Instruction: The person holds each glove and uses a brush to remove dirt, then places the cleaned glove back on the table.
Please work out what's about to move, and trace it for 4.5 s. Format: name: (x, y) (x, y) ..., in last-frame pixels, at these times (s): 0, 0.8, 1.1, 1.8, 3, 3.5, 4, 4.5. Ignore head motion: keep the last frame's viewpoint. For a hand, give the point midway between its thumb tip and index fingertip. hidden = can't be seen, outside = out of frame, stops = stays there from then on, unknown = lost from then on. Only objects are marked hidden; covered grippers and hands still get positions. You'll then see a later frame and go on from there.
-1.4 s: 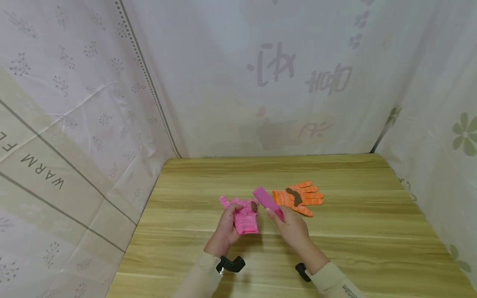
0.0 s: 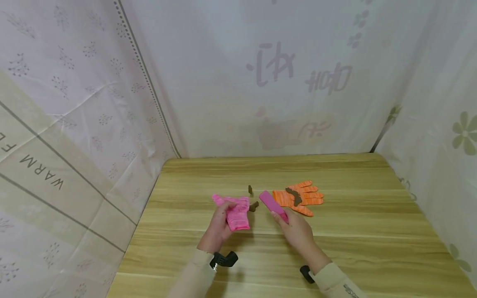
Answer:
pink brush: (274, 206) (278, 210) (280, 210) (286, 212) (297, 213) (290, 216) stops
left hand: (245, 202) (238, 202) (238, 203) (232, 203) (260, 198) (279, 200) (288, 204) (292, 207)
right hand: (285, 217) (289, 222) (291, 222) (296, 223) (307, 223) (301, 227) stops

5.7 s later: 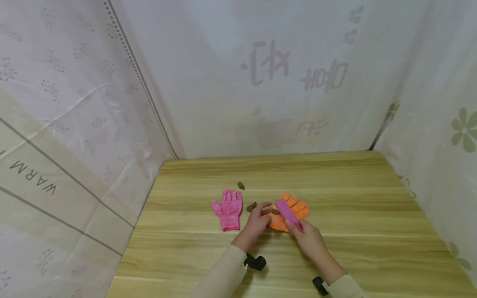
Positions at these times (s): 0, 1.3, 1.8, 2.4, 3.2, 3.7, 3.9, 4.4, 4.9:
orange knit glove: (285, 214) (285, 240) (284, 241) (281, 241) (269, 217) (273, 213) (272, 212) (264, 212) (259, 209)
pink brush: (289, 214) (287, 219) (285, 220) (279, 219) (277, 208) (268, 210) (269, 212) stops
left hand: (280, 210) (287, 222) (290, 228) (288, 224) (270, 208) (273, 204) (272, 205) (268, 206) (257, 205)
right hand: (299, 225) (297, 230) (294, 231) (289, 228) (285, 219) (278, 221) (278, 222) (280, 225) (282, 225)

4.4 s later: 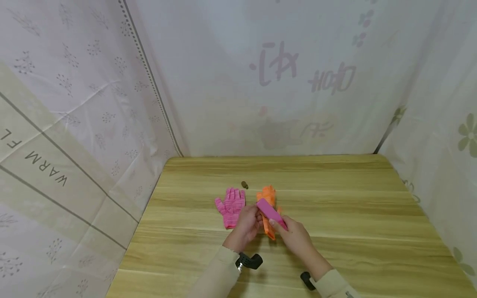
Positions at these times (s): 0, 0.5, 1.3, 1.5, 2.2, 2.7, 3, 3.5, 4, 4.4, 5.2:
left hand: (271, 205) (261, 204) (260, 200) (260, 201) (259, 199) (264, 201) (262, 203) (258, 202) (260, 203) (261, 203) (265, 202)

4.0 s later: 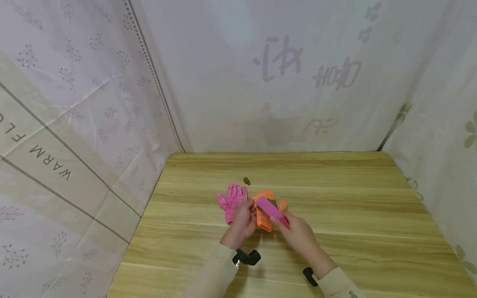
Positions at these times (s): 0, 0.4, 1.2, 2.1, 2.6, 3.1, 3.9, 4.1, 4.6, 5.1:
pink brush: (273, 211) (276, 210) (272, 210) (277, 206) (270, 208) (274, 205) (282, 203) (282, 202) (280, 203) (277, 205)
right hand: (282, 221) (286, 221) (284, 219) (286, 218) (281, 218) (285, 215) (289, 211) (289, 212) (288, 214) (285, 216)

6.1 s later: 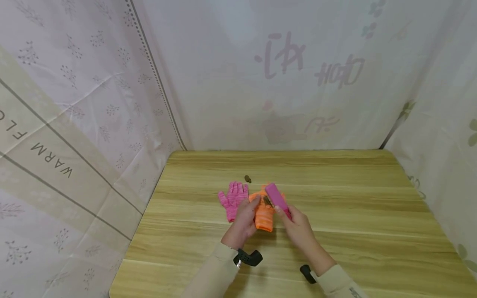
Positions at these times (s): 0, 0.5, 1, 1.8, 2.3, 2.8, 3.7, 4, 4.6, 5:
left hand: (270, 194) (271, 194) (269, 194) (267, 194) (270, 194) (265, 193) (269, 195) (264, 194) (260, 190) (267, 194)

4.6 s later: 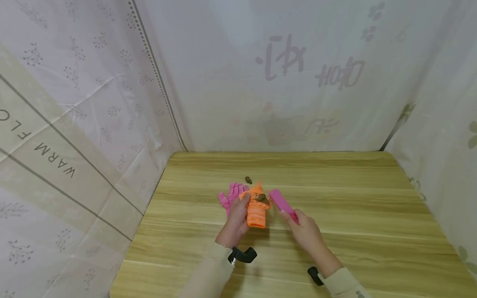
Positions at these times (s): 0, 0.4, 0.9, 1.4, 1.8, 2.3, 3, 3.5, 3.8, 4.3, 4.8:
orange knit glove: (256, 206) (262, 209) (263, 208) (263, 210) (261, 209) (261, 210) (265, 211) (270, 213) (270, 212) stops
left hand: (260, 191) (268, 195) (267, 194) (268, 195) (265, 194) (265, 195) (271, 195) (278, 198) (277, 197) (273, 195) (273, 195)
right hand: (294, 217) (285, 212) (284, 213) (287, 215) (288, 216) (289, 216) (289, 216) (294, 216) (295, 215) (292, 212) (289, 218)

